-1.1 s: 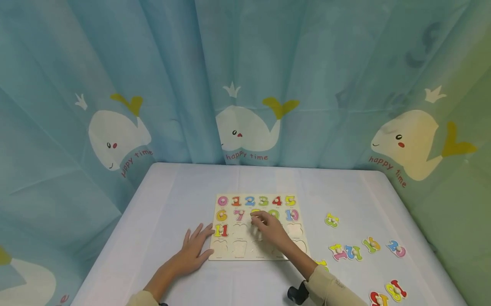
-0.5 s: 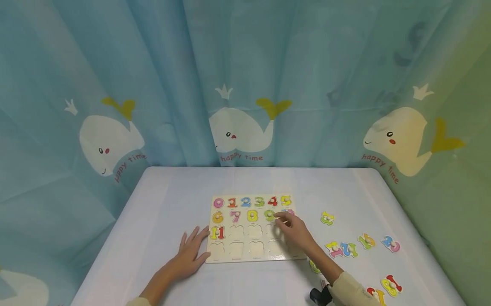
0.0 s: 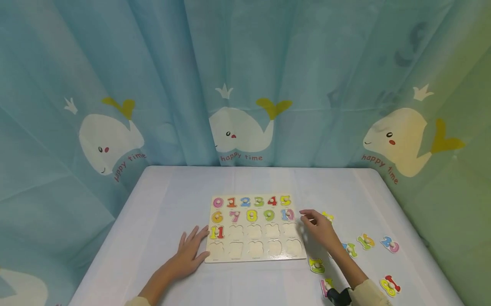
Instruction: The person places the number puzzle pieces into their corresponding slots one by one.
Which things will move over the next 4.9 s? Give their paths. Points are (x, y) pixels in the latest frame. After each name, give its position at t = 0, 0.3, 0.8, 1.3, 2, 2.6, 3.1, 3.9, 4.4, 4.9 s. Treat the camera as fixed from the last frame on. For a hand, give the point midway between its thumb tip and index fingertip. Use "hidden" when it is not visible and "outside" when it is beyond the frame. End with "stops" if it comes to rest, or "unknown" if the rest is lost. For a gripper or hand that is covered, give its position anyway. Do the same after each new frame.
green and blue number 12 puzzle piece: (350, 249) (350, 249) (350, 249) (350, 249) (350, 249) (350, 249) (350, 249) (347, 247) (347, 238) (322, 236)
right hand: (301, 216) (311, 215) (331, 219) (342, 224) (352, 237) (350, 238) (348, 243) (347, 246) (344, 236) (318, 231)

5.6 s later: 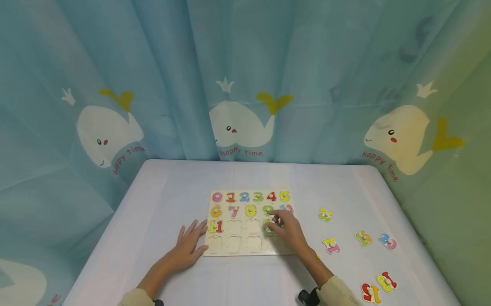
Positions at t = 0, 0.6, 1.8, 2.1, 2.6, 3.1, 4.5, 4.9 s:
green and blue number 12 puzzle piece: (270, 227) (243, 227) (232, 225) (231, 225) (231, 225) (231, 225) stops
right hand: (267, 221) (240, 221) (229, 220) (229, 221) (229, 221) (229, 221) (323, 207) (328, 210)

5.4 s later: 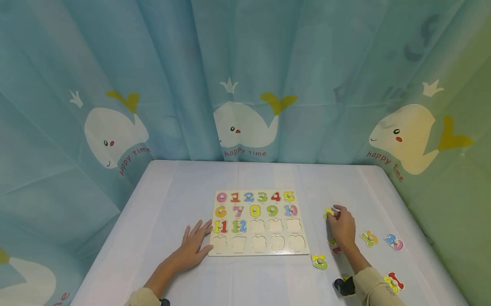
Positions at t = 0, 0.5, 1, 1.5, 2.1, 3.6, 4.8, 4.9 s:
yellow and green number 13 puzzle piece: (331, 213) (330, 213) (328, 213) (318, 211) (294, 214) (256, 226) stops
right hand: (333, 211) (333, 211) (332, 210) (321, 208) (296, 213) (254, 225) stops

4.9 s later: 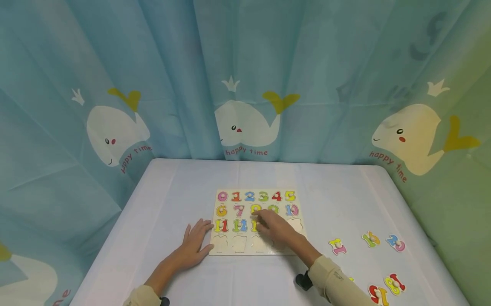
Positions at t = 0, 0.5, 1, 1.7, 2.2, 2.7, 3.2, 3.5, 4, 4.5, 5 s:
yellow and pink number 14 puzzle piece: (338, 247) (338, 247) (338, 247) (338, 247) (338, 247) (335, 245) (330, 234) (321, 231) (300, 228) (285, 227) (277, 226)
right hand: (255, 221) (279, 216) (309, 219) (343, 228) (339, 239) (333, 242) (327, 233) (318, 228) (299, 224) (284, 223) (273, 224)

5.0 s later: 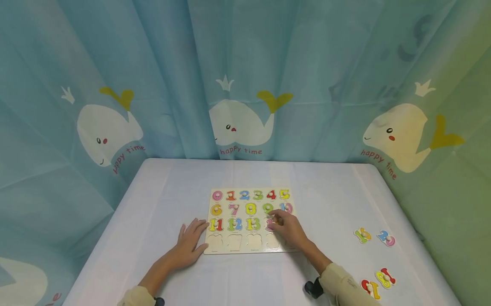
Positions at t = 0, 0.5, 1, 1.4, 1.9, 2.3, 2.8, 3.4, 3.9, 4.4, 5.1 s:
yellow and red number 15 puzzle piece: (370, 288) (370, 288) (370, 288) (370, 288) (370, 288) (370, 288) (370, 288) (370, 288) (371, 288) (361, 277) (319, 236)
right hand: (268, 222) (266, 219) (267, 221) (272, 219) (308, 223) (323, 235) (342, 247) (373, 269) (365, 284) (361, 269) (315, 231)

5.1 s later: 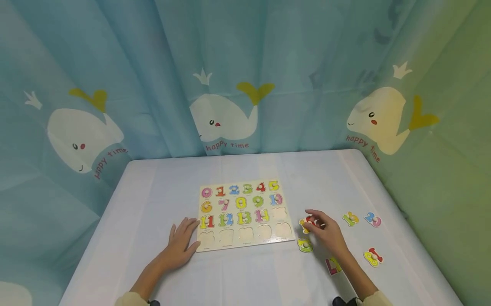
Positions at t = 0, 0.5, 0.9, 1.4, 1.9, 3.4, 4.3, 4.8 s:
yellow and red number 15 puzzle piece: (309, 224) (288, 217) (280, 213) stops
green and orange number 16 puzzle piece: (351, 219) (351, 219) (351, 219) (351, 219) (351, 219) (324, 212) (271, 217) (243, 226)
right hand: (305, 220) (286, 212) (277, 209) (276, 209) (310, 209) (327, 214) (271, 218) (243, 227)

